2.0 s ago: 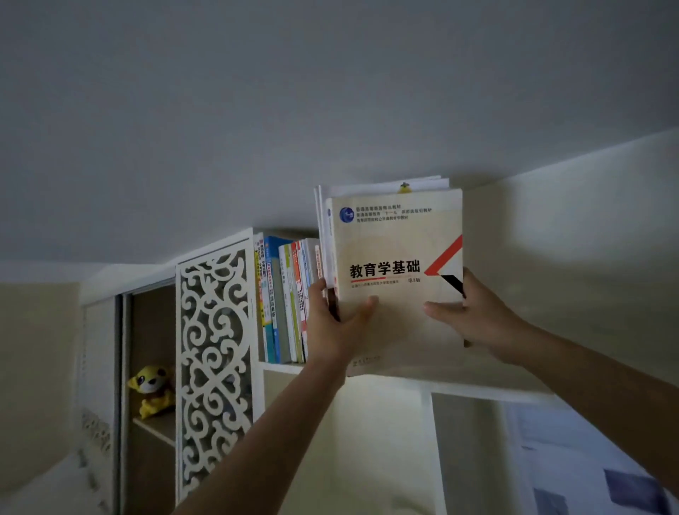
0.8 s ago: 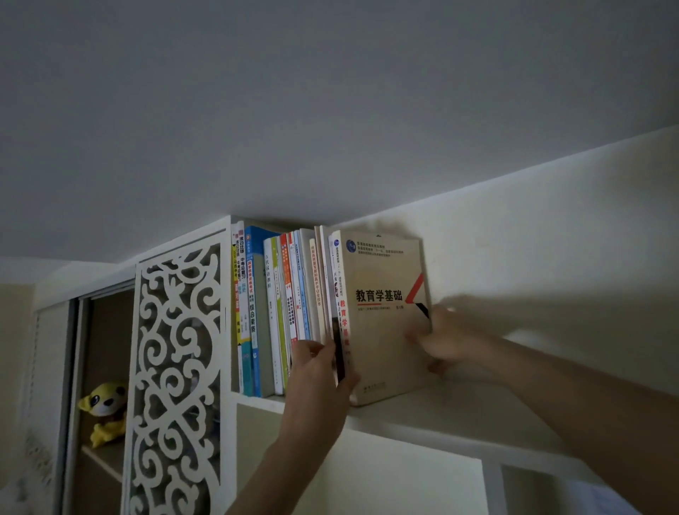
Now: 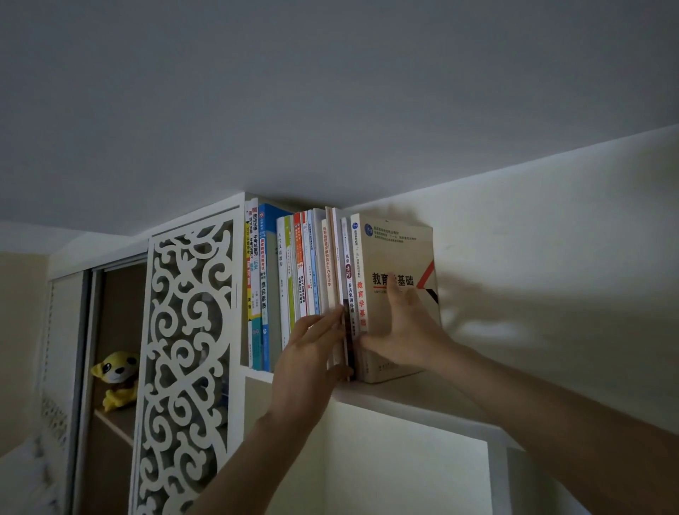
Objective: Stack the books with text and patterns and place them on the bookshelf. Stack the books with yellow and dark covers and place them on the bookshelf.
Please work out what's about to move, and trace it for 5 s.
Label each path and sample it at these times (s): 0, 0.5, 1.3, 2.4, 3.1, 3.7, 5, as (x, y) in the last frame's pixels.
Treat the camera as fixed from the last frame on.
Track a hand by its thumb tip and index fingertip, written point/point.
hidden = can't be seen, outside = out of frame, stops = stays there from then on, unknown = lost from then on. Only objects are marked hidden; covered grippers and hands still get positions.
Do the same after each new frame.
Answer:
left hand: (349, 378)/(350, 325) (352, 373)/(342, 308) (348, 385)/(351, 317) unknown
right hand: (354, 337)/(389, 269) (353, 372)/(397, 277) (353, 371)/(388, 283) unknown

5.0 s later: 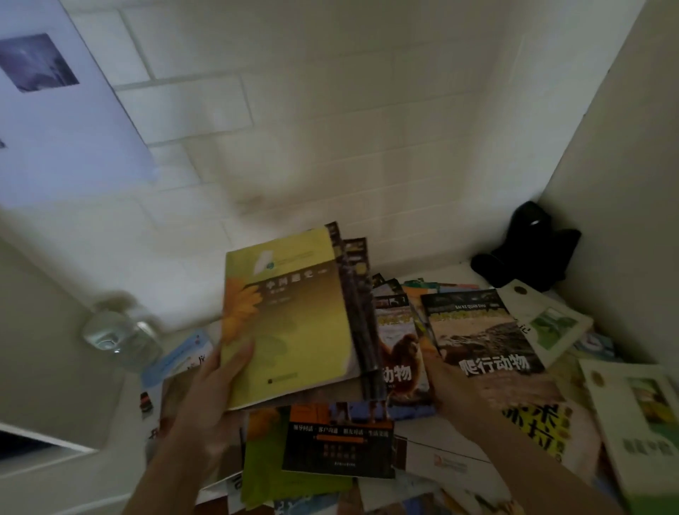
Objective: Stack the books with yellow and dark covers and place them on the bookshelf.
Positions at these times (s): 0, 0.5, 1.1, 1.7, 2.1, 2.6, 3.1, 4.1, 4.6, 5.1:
yellow-green history book with orange flower: (289, 316) (369, 359) (381, 335) (358, 317) (349, 324) (350, 317) (495, 344) (354, 406) (355, 400) (464, 412)
land animals book with camel cover: (397, 356) (416, 325) hidden hidden hidden hidden hidden hidden hidden hidden
orange book with black bottom band: (339, 441) (339, 441) (339, 441) (339, 441) (339, 441) (339, 441) (339, 441) (305, 347) hidden hidden
left hand: (252, 344)/(259, 328) (359, 384)/(321, 339) (367, 352)/(348, 333) (341, 327)/(319, 302) (331, 347)/(306, 309) (330, 352)/(309, 314) (493, 358)/(450, 354) (335, 405)/(298, 383) (337, 409)/(315, 366) (451, 411)/(416, 379)
right hand: (419, 344)/(408, 368) (400, 345)/(407, 346) (400, 330)/(410, 315) (387, 332)/(401, 290) (364, 332)/(384, 297) (378, 333)/(391, 301) (520, 334)/(514, 335) (373, 420)/(380, 400) (358, 402)/(368, 388) (466, 395)/(477, 383)

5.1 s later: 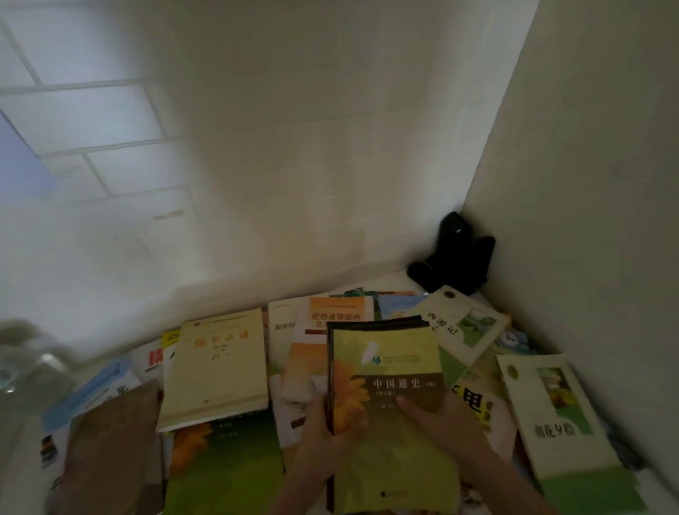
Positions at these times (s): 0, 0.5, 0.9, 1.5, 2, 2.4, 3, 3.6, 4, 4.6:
yellow-green history book with orange flower: (390, 416) (390, 413) (355, 345) (352, 339) (209, 269) hidden hidden hidden hidden hidden
left hand: (377, 417)/(347, 389) (371, 418)/(326, 364) (319, 366)/(304, 320) (323, 363)/(303, 320) (165, 325)/(74, 249) unknown
right hand: (393, 399)/(404, 386) (395, 400)/(420, 370) (375, 357)/(392, 324) (367, 344)/(385, 319) (254, 291)/(264, 249) unknown

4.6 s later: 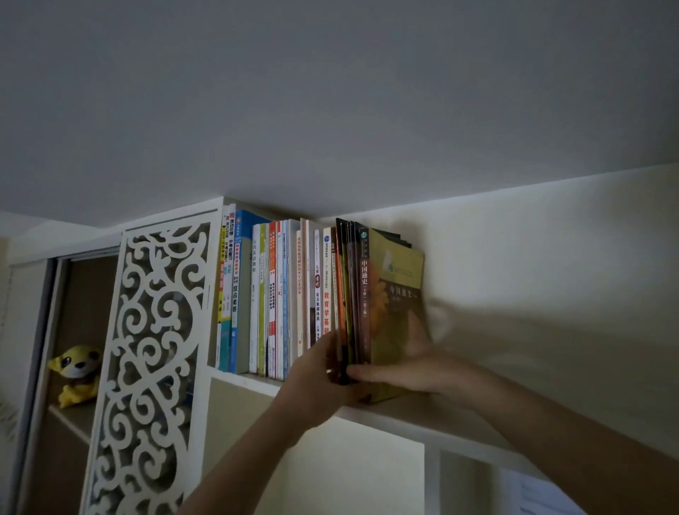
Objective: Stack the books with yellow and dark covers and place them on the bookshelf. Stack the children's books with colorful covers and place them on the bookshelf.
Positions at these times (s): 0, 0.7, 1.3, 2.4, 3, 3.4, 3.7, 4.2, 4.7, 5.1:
yellow-green history book with orange flower: (390, 310) (386, 304) (385, 309) (382, 310) (378, 308) (379, 314) (379, 319) (373, 313) (387, 321) hidden
orange book with black bottom band: (341, 287) (334, 285) (339, 298) (332, 265) (328, 273) (328, 272) (327, 276) (323, 279) (334, 308) hidden
left hand: (372, 383)/(361, 336) (348, 360)/(332, 304) (344, 259)/(341, 221) (352, 347)/(345, 278) (347, 375)/(349, 310) (349, 382)/(348, 314) (349, 381)/(349, 315) (349, 382)/(349, 316) (386, 463)/(394, 454) unknown
right hand: (347, 374)/(388, 299) (346, 397)/(393, 291) (345, 351)/(393, 272) (345, 380)/(391, 289) (352, 395)/(385, 296) (375, 230)/(392, 227) (353, 257)/(397, 241) (348, 397)/(379, 296) (441, 383)/(426, 345) unknown

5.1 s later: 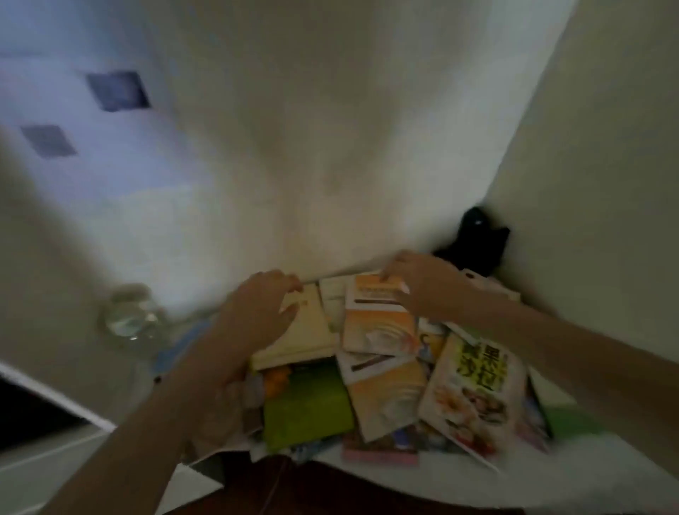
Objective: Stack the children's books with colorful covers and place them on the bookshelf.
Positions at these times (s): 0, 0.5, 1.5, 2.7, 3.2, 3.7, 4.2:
pink and yellow salad cookbook: (474, 390) (474, 390) (567, 368) (504, 342) (504, 352) (508, 378) hidden
cream and green book titled 西游记: (490, 287) (490, 287) (490, 287) (473, 296) (458, 304) (521, 300) (510, 360)
left hand: (297, 300)/(302, 284) (413, 411)/(393, 362) (547, 376)/(541, 364) (462, 302)/(446, 287) (454, 312)/(434, 302) (500, 300)/(489, 291) (499, 362)/(470, 338)
right hand: (389, 287)/(379, 278) (469, 416)/(470, 373) (594, 376)/(599, 368) (518, 351)/(516, 351) (521, 362)/(525, 366) (568, 352)/(524, 345) (525, 363)/(527, 357)

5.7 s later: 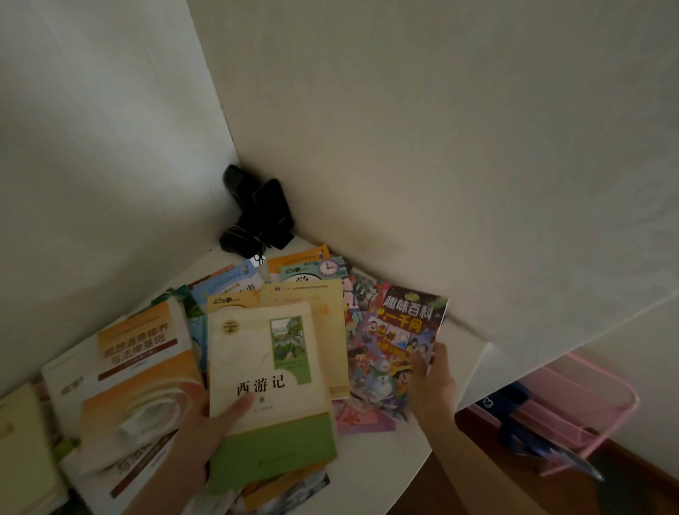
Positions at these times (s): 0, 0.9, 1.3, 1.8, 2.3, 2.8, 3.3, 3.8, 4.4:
cream and green book titled 西游记: (267, 393) (128, 480) outside (118, 385) (141, 378) outside (65, 466) (95, 355) (85, 398)
colorful purple children's encyclopedia: (398, 348) (313, 344) (285, 317) (288, 335) (288, 327) (184, 413) (176, 432) (165, 409) (137, 456)
pale yellow textbook: (324, 319) (255, 343) (217, 360) (223, 356) (224, 352) (84, 460) (59, 453) (103, 381) (94, 418)
left hand: (260, 396)/(243, 385) (100, 489)/(93, 498) outside (98, 396)/(88, 402) (119, 384)/(93, 394) (62, 460)/(108, 445) (147, 464)/(119, 451) (110, 494)/(15, 446) (124, 497)/(72, 471)
right hand: (416, 353)/(420, 348) (327, 337)/(330, 350) (287, 312)/(290, 319) (282, 333)/(292, 335) (293, 322)/(303, 300) (179, 397)/(187, 377) (166, 427)/(180, 387) (178, 434)/(176, 383) (146, 458)/(157, 373)

